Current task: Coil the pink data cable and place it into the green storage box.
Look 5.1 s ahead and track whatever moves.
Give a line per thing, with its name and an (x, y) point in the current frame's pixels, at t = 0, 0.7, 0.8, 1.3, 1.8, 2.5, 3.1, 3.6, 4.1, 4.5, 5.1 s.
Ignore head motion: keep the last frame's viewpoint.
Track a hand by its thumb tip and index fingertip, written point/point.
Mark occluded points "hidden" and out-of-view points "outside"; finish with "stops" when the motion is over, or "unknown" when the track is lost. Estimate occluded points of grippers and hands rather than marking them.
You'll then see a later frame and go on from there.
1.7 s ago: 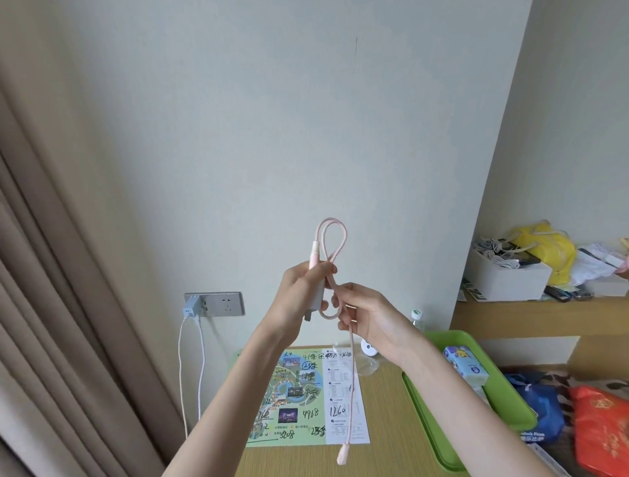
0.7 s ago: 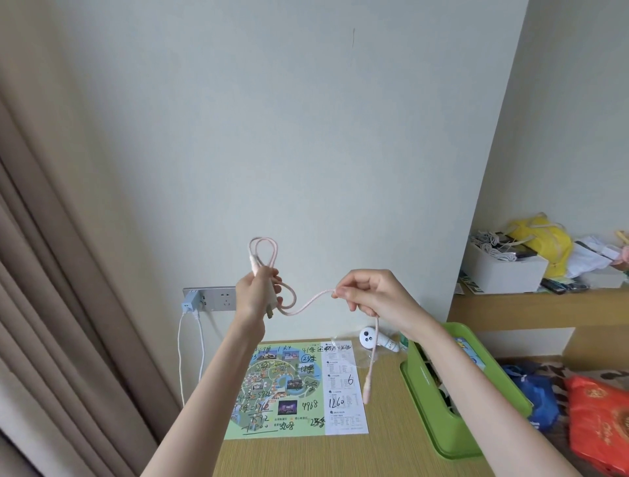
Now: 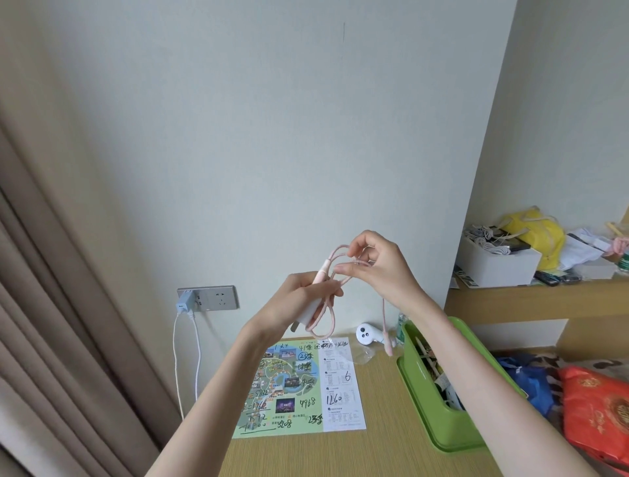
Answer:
pink data cable with charger plug: (322, 290) (310, 265) (315, 263) (322, 262) (321, 279) (325, 301) (348, 290) (328, 275) (329, 276) (320, 268) (343, 292)
left hand: (339, 282)/(340, 297) (319, 254)/(328, 264) (327, 256)/(332, 271) (334, 254)/(334, 273) (327, 279)/(329, 291) (340, 283)/(349, 301) (363, 308)/(358, 315) (332, 284)/(329, 288) (335, 282)/(324, 283) (326, 266)/(326, 266) (343, 292)/(333, 299)
right hand: (335, 268)/(351, 258) (354, 254)/(352, 259) (352, 247)/(352, 255) (337, 254)/(343, 268) (347, 268)/(344, 272) (335, 268)/(335, 273) (351, 271)/(342, 275) (358, 280)/(340, 271) (347, 279)/(342, 276) (343, 286)/(340, 275) (361, 311)/(366, 298)

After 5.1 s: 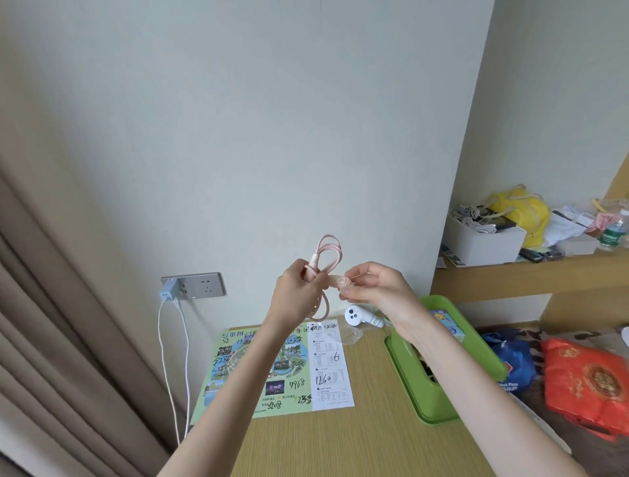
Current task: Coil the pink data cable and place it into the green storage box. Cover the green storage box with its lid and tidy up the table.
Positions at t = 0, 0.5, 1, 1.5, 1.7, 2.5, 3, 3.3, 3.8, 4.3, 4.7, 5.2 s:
pink data cable with charger plug: (320, 272) (413, 364) (467, 345) (460, 369) (460, 374) (367, 408) stops
green storage box: (447, 349) (447, 349) (447, 349) (447, 349) (447, 349) (441, 344) (411, 329) (371, 356) (361, 376) (364, 375) (364, 375) (380, 374)
green box lid: (415, 395) (415, 395) (415, 395) (415, 395) (415, 395) (415, 395) (415, 395) (415, 395) (415, 395) (435, 374) (432, 351) (420, 314)
left hand: (324, 273)/(314, 281) (428, 367)/(418, 373) (472, 340)/(456, 347) (462, 366)/(451, 353) (467, 375)/(456, 358) (413, 344)/(404, 339) (381, 329)/(374, 323) (339, 358)/(331, 352) (326, 378)/(319, 377) (325, 375)/(320, 376) (326, 373)/(318, 374) (345, 368)/(342, 351)
right hand: (341, 292)/(347, 278) (433, 347)/(432, 346) (481, 322)/(484, 323) (471, 366)/(474, 363) (476, 369)/(471, 362) (477, 349)/(475, 343) (445, 339)/(442, 328) (406, 363)/(402, 353) (401, 369)/(403, 381) (433, 423)/(431, 420) (439, 387)/(441, 385) (456, 313)/(465, 317)

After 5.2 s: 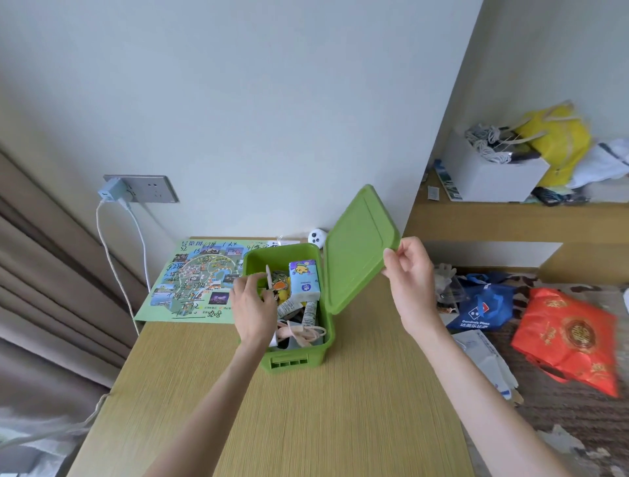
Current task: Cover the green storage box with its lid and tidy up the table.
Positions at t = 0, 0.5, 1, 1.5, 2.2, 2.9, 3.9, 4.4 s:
green storage box: (291, 305) (281, 352) (281, 352) (268, 359) (275, 344) (255, 395) (261, 408) (258, 410)
green box lid: (359, 248) (296, 274) (270, 298) (263, 299) (266, 294) (249, 348) (245, 365) (244, 371)
left hand: (261, 293)/(264, 276) (255, 274)/(244, 264) (247, 298)/(239, 278) (252, 290)/(239, 273) (264, 246)/(261, 257) (221, 307)/(209, 330) (229, 330)/(229, 301) (227, 329)/(222, 299)
right hand: (386, 253)/(392, 259) (347, 297)/(344, 303) (330, 323)/(337, 344) (328, 327)/(332, 338) (318, 337)/(314, 345) (338, 343)/(348, 352) (318, 347)/(341, 319) (322, 348)/(346, 321)

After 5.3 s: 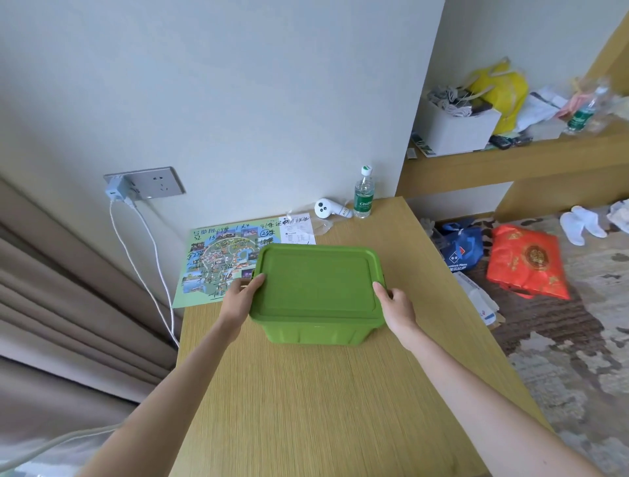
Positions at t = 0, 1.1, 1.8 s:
green storage box: (316, 329) (215, 238) (216, 243)
green box lid: (317, 284) (207, 208) (209, 212)
left hand: (262, 275)/(258, 283) (160, 208)/(162, 217) (163, 215)/(165, 225)
right hand: (376, 283)/(385, 304) (249, 201)/(262, 207) (247, 201)/(258, 209)

